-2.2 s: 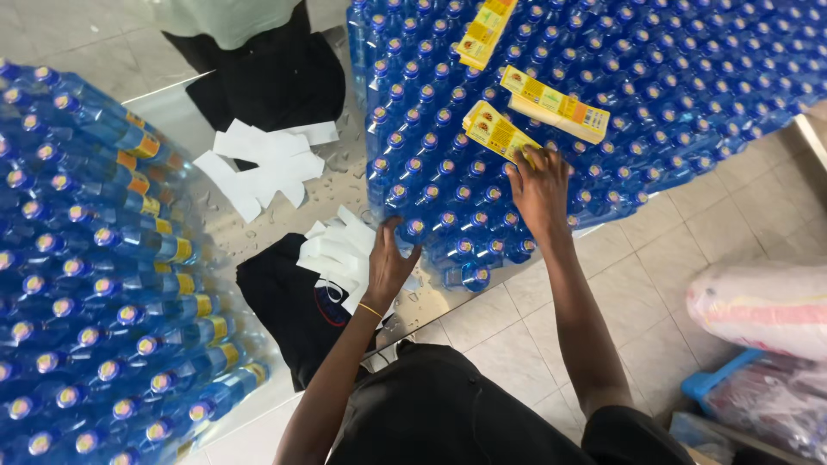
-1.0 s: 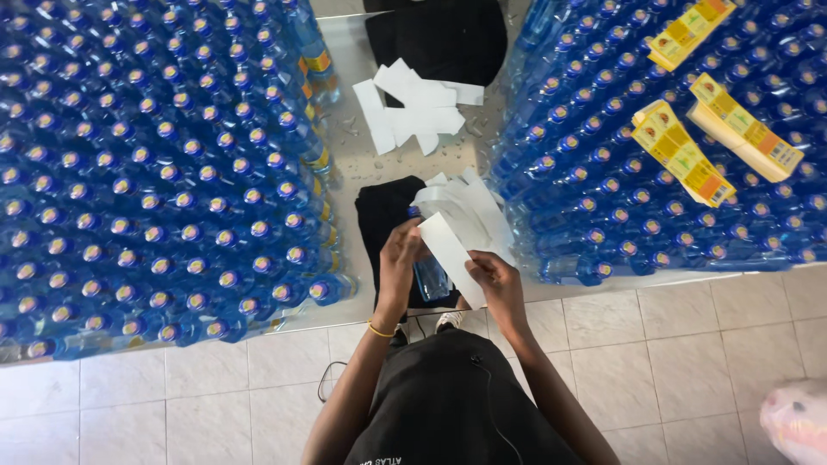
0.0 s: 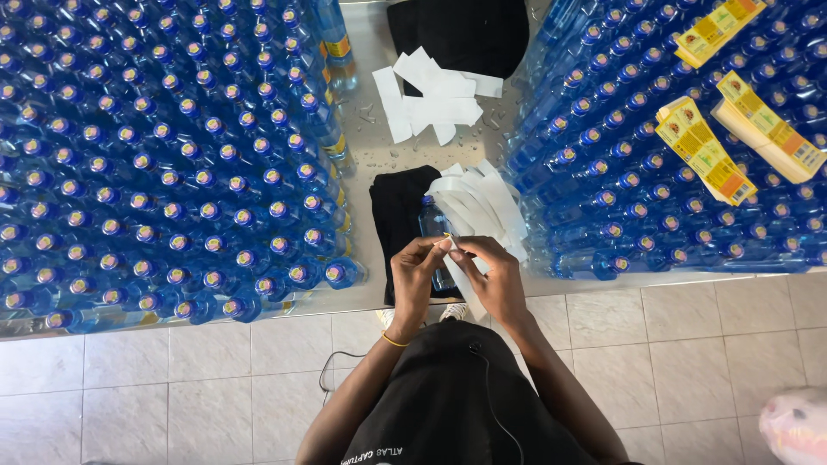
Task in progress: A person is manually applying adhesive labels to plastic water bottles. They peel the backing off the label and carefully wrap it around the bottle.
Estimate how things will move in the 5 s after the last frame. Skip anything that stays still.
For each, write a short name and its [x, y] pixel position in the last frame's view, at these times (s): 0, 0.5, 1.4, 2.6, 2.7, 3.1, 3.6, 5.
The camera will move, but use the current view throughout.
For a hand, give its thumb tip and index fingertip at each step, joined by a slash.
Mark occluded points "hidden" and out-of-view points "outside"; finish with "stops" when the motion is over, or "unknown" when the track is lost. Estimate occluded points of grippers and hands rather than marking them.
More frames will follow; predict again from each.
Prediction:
yellow adhesive label: [464, 273] [483, 272] [480, 264] [491, 248] [495, 252] [517, 260] [604, 274] [444, 273]
white label backing strip: hidden hidden hidden hidden hidden [500, 240] [512, 214] hidden
left hand: [450, 249]/[449, 246] [469, 253]/[467, 246] [482, 265]/[485, 260] [479, 260]/[480, 242] [504, 271]/[498, 244] [498, 230]/[503, 235] [496, 183]/[492, 173] [431, 278]/[422, 286]
right hand: [453, 258]/[453, 246] [484, 250]/[479, 247] [493, 266]/[487, 262] [503, 258]/[502, 251] [502, 254]/[503, 247] [520, 251]/[521, 245] [633, 281]/[629, 276] [459, 278]/[466, 280]

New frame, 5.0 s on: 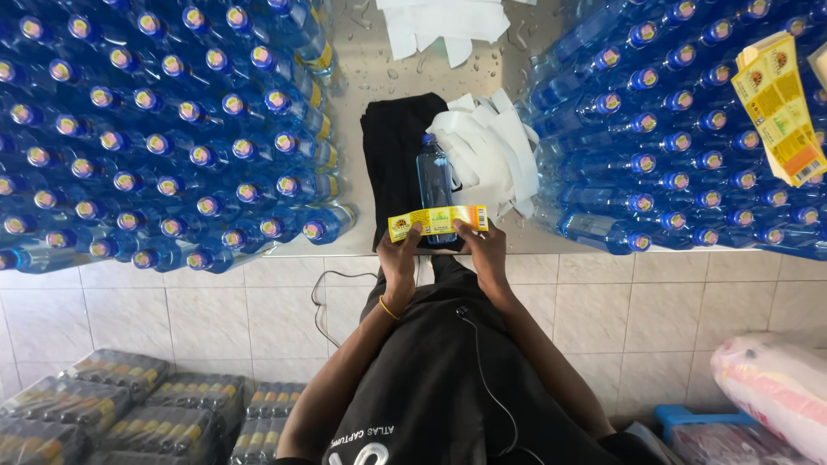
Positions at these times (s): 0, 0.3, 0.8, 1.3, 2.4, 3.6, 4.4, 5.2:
blue plastic water bottle: [435, 189] [435, 189] [435, 189] [437, 188] [461, 198] [507, 186] [342, 86] hidden
yellow adhesive label: [438, 222] [439, 220] [438, 221] [443, 217] [481, 255] [492, 247] [330, 115] hidden
yellow adhesive label: hidden hidden hidden hidden hidden [789, 117] [789, 117] [819, 116]
left hand: [423, 229]/[413, 235] [423, 229]/[414, 236] [424, 228]/[415, 239] [431, 224]/[421, 233] [483, 167]/[462, 146] [506, 229]/[485, 171] [406, 261]/[397, 232] [521, 153]/[512, 190]
right hand: [454, 230]/[462, 231] [454, 228]/[460, 237] [454, 228]/[460, 231] [438, 240]/[467, 218] [478, 231]/[522, 175] [528, 188]/[498, 178] [331, 106]/[353, 63] [742, 152]/[763, 138]

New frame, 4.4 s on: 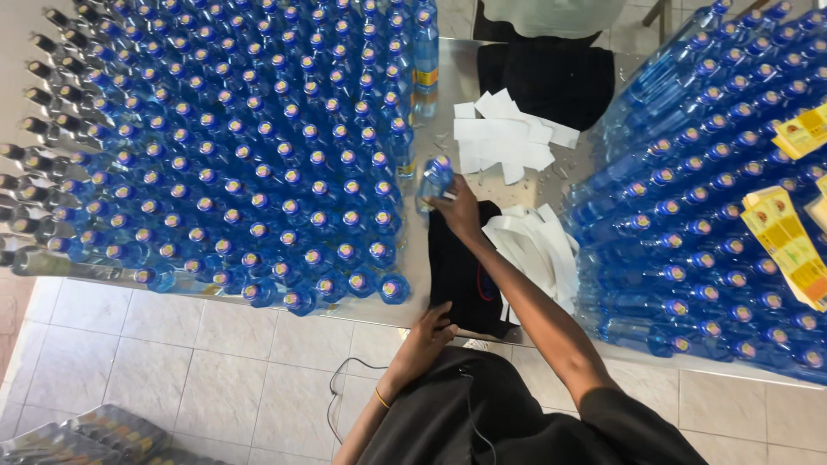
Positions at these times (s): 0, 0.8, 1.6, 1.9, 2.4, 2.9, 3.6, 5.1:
blue plastic water bottle: [434, 186] hidden hidden hidden hidden [421, 171] stops
blue plastic water bottle: hidden hidden [580, 234] [490, 267] [497, 277] [495, 270] stops
yellow adhesive label: [788, 245] [818, 249] [803, 283] [567, 287] [527, 292] [530, 287] [551, 293] [549, 292]
left hand: [457, 336]/[450, 309] [566, 255]/[557, 284] [589, 253]/[559, 217] [501, 240]/[475, 228] [496, 246]/[485, 232] [513, 277]/[518, 277] [537, 283]/[539, 280] [515, 290]/[514, 291]
right hand: [419, 199]/[441, 173] [761, 273]/[777, 264] [794, 316]/[796, 314] [570, 301]/[570, 288] [535, 302]/[539, 285] [517, 294]/[534, 269] [538, 297]/[545, 277] [571, 301]/[564, 296]

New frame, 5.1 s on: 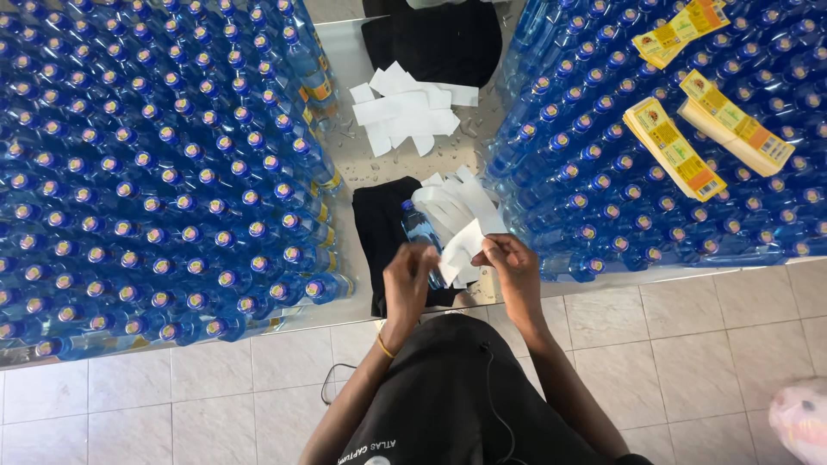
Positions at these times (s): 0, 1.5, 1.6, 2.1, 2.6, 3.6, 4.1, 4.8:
blue plastic water bottle: [424, 239] [424, 239] [424, 239] [424, 239] [424, 239] [424, 239] [424, 241] [419, 265]
yellow adhesive label: [461, 251] [538, 221] [514, 216] [439, 241] [436, 272] [434, 271] [436, 269] [461, 314]
left hand: [432, 257]/[434, 259] [506, 236]/[511, 220] [514, 259]/[505, 223] [416, 252]/[415, 248] [424, 281]/[419, 288] [424, 278]/[419, 284] [427, 271]/[421, 278] [375, 259]/[408, 204]
right hand: [487, 254]/[481, 250] [554, 237]/[551, 230] [513, 233]/[514, 221] [461, 272]/[459, 265] [451, 270]/[461, 271] [450, 268]/[459, 267] [436, 286]/[455, 264] [482, 298]/[450, 283]

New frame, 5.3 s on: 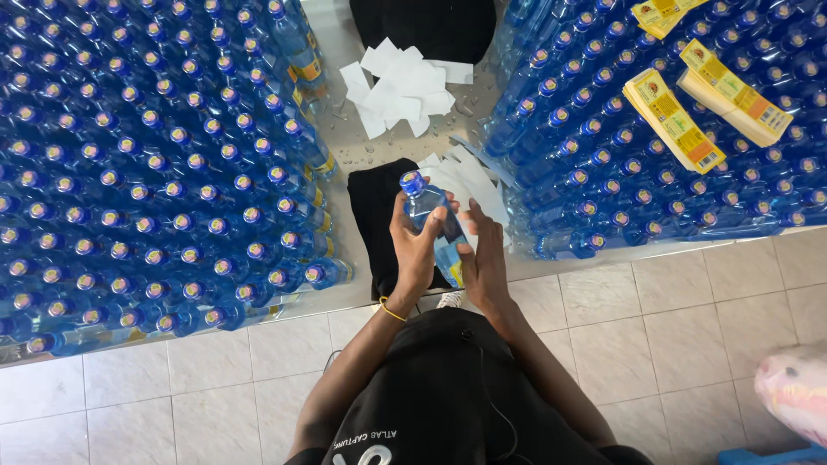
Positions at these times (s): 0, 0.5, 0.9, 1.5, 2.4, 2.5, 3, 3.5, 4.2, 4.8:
blue plastic water bottle: [433, 229] [435, 227] [483, 219] [469, 204] [395, 177] [371, 167] [326, 116] hidden hidden hidden
yellow adhesive label: [452, 270] [455, 264] [481, 265] [467, 253] [394, 218] [371, 196] [337, 145] hidden hidden hidden
blue plastic water bottle: hidden hidden hidden hidden hidden hidden hidden hidden [530, 127] [445, 185]
left hand: [444, 213]/[429, 191] [433, 195]/[426, 183] [456, 254]/[458, 211] [466, 241]/[449, 205] [411, 282]/[378, 240] [409, 290]/[371, 256] [392, 288]/[404, 289] [404, 253]/[417, 285] [539, 138]/[522, 91] [439, 165]/[419, 162]
right hand: [465, 253]/[472, 209] [461, 280]/[452, 232] [510, 216]/[458, 218] [491, 212]/[463, 214] [400, 192]/[411, 178] [371, 190]/[391, 168] [317, 125]/[337, 95] [344, 113]/[349, 85] [669, 145]/[680, 133] [700, 139]/[705, 139]

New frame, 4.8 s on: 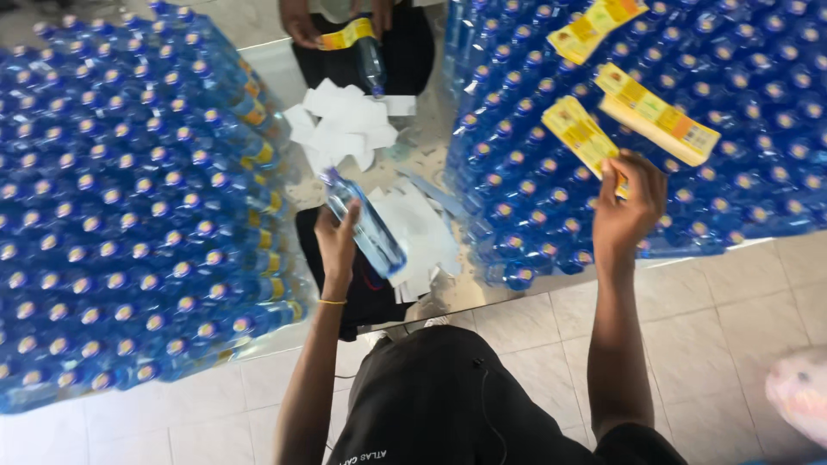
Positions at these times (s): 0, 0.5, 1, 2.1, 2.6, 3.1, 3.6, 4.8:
blue plastic water bottle: [366, 226] [366, 271] [356, 266] stops
yellow adhesive label: [589, 145] [401, 255] [378, 275] [368, 275] [384, 285] [383, 278] [383, 278] [439, 268]
left hand: [358, 207]/[344, 203] [370, 250]/[339, 240] [347, 272]/[351, 264] [356, 274]/[360, 270] [370, 279]/[372, 276] [375, 281]/[379, 279] [353, 274]/[359, 272] [391, 280]/[397, 266]
right hand: [606, 168]/[608, 169] [420, 275]/[424, 262] [379, 288]/[386, 265] [359, 287]/[357, 276] [378, 278]/[376, 273] [377, 277]/[373, 274] [397, 286]/[392, 284] [394, 282]/[388, 273]

